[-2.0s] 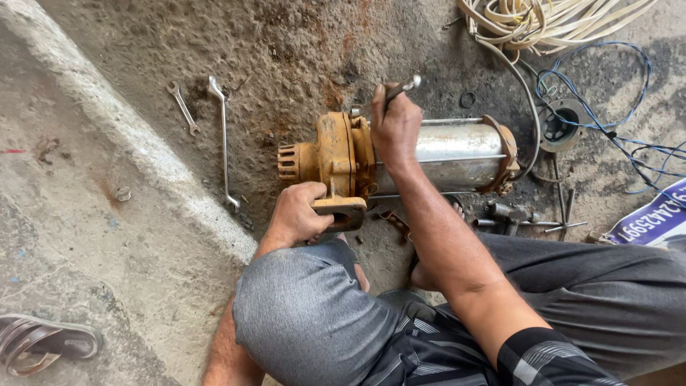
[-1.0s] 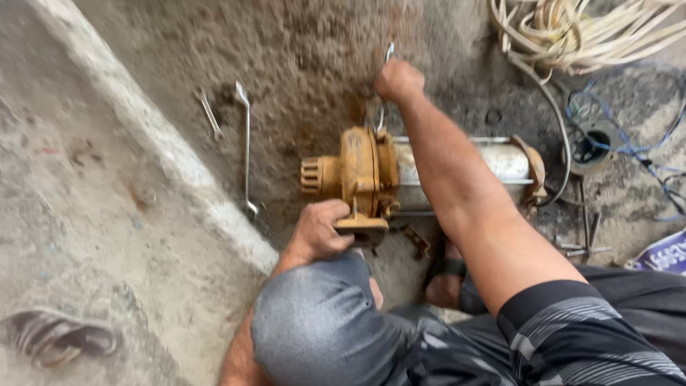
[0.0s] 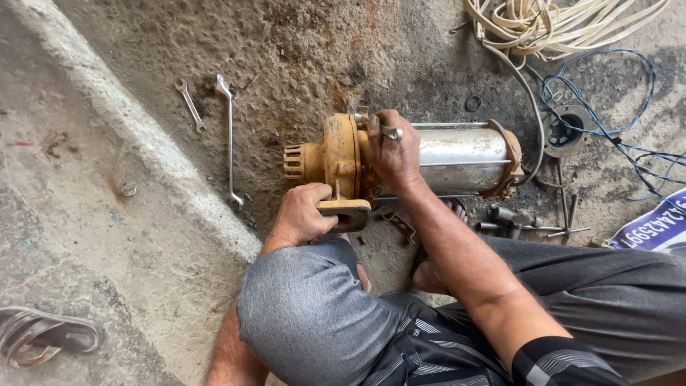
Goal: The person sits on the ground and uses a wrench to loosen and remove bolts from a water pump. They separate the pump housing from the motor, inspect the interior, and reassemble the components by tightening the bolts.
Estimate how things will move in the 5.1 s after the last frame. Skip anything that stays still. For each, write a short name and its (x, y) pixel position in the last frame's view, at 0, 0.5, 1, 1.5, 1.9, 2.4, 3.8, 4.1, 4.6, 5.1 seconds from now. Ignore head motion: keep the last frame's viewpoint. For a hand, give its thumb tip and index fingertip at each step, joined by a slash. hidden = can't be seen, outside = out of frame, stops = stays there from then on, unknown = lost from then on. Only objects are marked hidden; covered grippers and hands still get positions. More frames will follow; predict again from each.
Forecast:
yellow and steel water pump: (403, 163) (404, 161) (400, 155) (399, 155) (399, 156) (399, 158) (402, 140) (404, 138) (398, 125) (407, 124)
steel ring wrench: (379, 127) (375, 66) (410, 43) (382, 122) (377, 131) (380, 98) (391, 150) (384, 63) (385, 52) (384, 117)
left hand: (335, 217)/(324, 206) (340, 222)/(333, 214) (337, 219)/(329, 205) (335, 211)/(324, 203) (334, 213)/(324, 199) (334, 215)/(322, 205) (333, 157)/(330, 142) (329, 146)/(324, 131) (327, 116)/(315, 102) (330, 110)/(314, 89)
right hand: (375, 123)/(379, 126) (373, 37)/(385, 44) (415, 2)/(421, 24) (384, 115)/(383, 119) (380, 126)/(378, 127) (380, 75)/(381, 88) (397, 158)/(395, 155) (385, 38)/(387, 47) (392, 12)/(391, 21) (387, 113)/(387, 113)

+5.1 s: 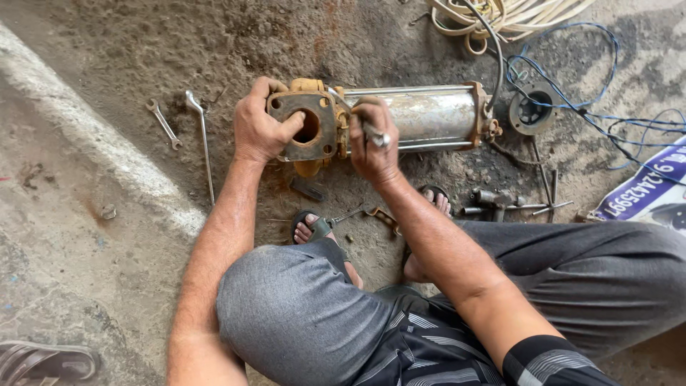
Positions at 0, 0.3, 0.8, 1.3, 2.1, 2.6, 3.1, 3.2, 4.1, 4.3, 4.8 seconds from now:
steel ring wrench: (355, 115) (356, 117) (335, 40) (357, 36) (341, 39) (370, 26) (360, 97) (361, 100) (373, 49) (376, 39) (357, 91)
left hand: (300, 113)/(282, 94) (300, 116)/(286, 100) (300, 116)/(285, 103) (299, 113)/(283, 102) (303, 114)/(286, 101) (303, 114)/(287, 103) (302, 113)/(287, 104) (302, 114)/(287, 105) stops
right hand: (357, 111)/(357, 111) (356, 116)/(355, 115) (317, 10)/(323, 23) (354, 15)/(360, 10) (333, 6)/(333, 9) outside (359, 93)/(362, 90) (359, 98)/(363, 95) unknown

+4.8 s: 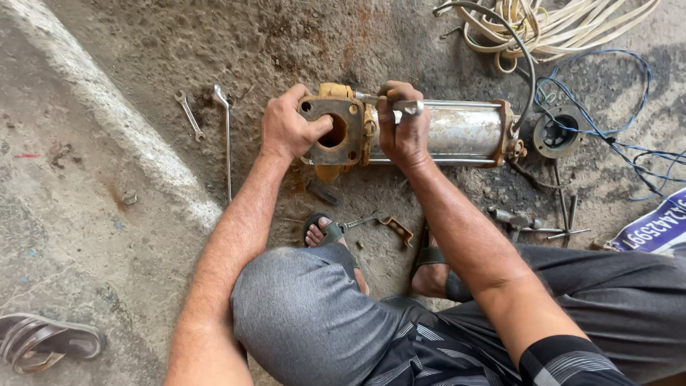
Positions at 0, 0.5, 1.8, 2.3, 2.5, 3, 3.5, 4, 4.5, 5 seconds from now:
steel ring wrench: (386, 102) (384, 68) (371, 88) (363, 65) (404, 44) (380, 109) (385, 83) (375, 49) (387, 58) (400, 155)
left hand: (327, 118)/(310, 112) (329, 119)/(313, 112) (321, 129)/(293, 105) (325, 131)/(302, 104) (323, 129)/(302, 108) (323, 125)/(297, 99) (328, 127)/(306, 101) (329, 129)/(313, 97) (328, 127)/(311, 102) (324, 112)/(290, 78)
right hand: (384, 97)/(391, 96) (374, 55)/(372, 53) (365, 80)/(368, 78) (364, 36)/(369, 51) (416, 2)/(412, 13) (381, 98)/(385, 102) (381, 71)/(382, 72) (375, 4)/(377, 10) (387, 30)/(390, 34) (414, 146)/(405, 138)

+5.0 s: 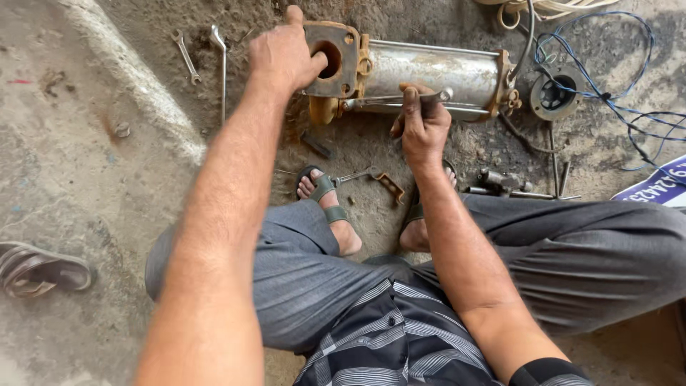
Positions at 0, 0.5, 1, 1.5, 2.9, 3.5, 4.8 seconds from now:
yellow and steel water pump: (392, 77) (391, 74) (391, 74) (392, 75) (392, 75) (391, 91) (402, 61)
steel ring wrench: (397, 99) (357, 152) (359, 140) (350, 145) (352, 152) (391, 191) hidden
left hand: (323, 56)/(290, 18) (350, 120)/(359, 130) (305, 101)/(295, 96) (321, 69)/(286, 22) (318, 67)/(293, 53) (293, 113)/(292, 111) (368, 26)/outside
right hand: (410, 88)/(402, 82) (353, 176)/(357, 162) (348, 141)/(358, 132) (340, 136)/(351, 123) (340, 149)/(344, 157) (385, 188)/(393, 185) (354, 109)/(355, 107)

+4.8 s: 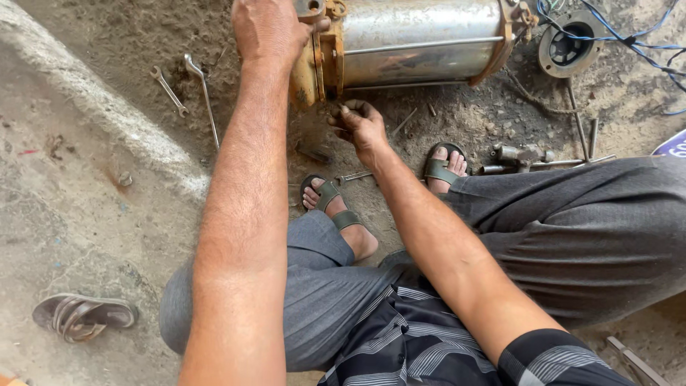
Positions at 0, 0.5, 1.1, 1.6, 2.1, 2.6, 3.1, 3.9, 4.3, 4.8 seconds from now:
yellow and steel water pump: (382, 45) (381, 41) (380, 37) (379, 33) (368, 37) stops
right hand: (342, 106)/(344, 102) (334, 95)/(335, 93) (331, 93)/(330, 92) (328, 87)/(327, 88) (324, 76)/(326, 79) stops

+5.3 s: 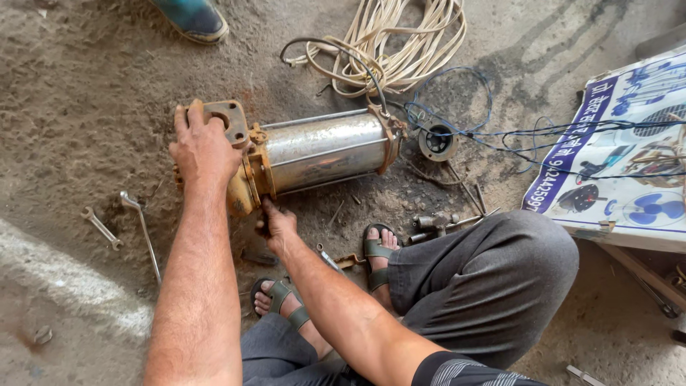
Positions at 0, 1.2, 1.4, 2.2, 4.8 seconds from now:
steel ring wrench: (333, 264) (333, 264) (333, 264) (323, 310) (273, 227)
right hand: (260, 190)/(262, 198) (259, 195)/(259, 198) (274, 207)/(276, 208) (321, 295)/(322, 287) (277, 227)/(283, 209)

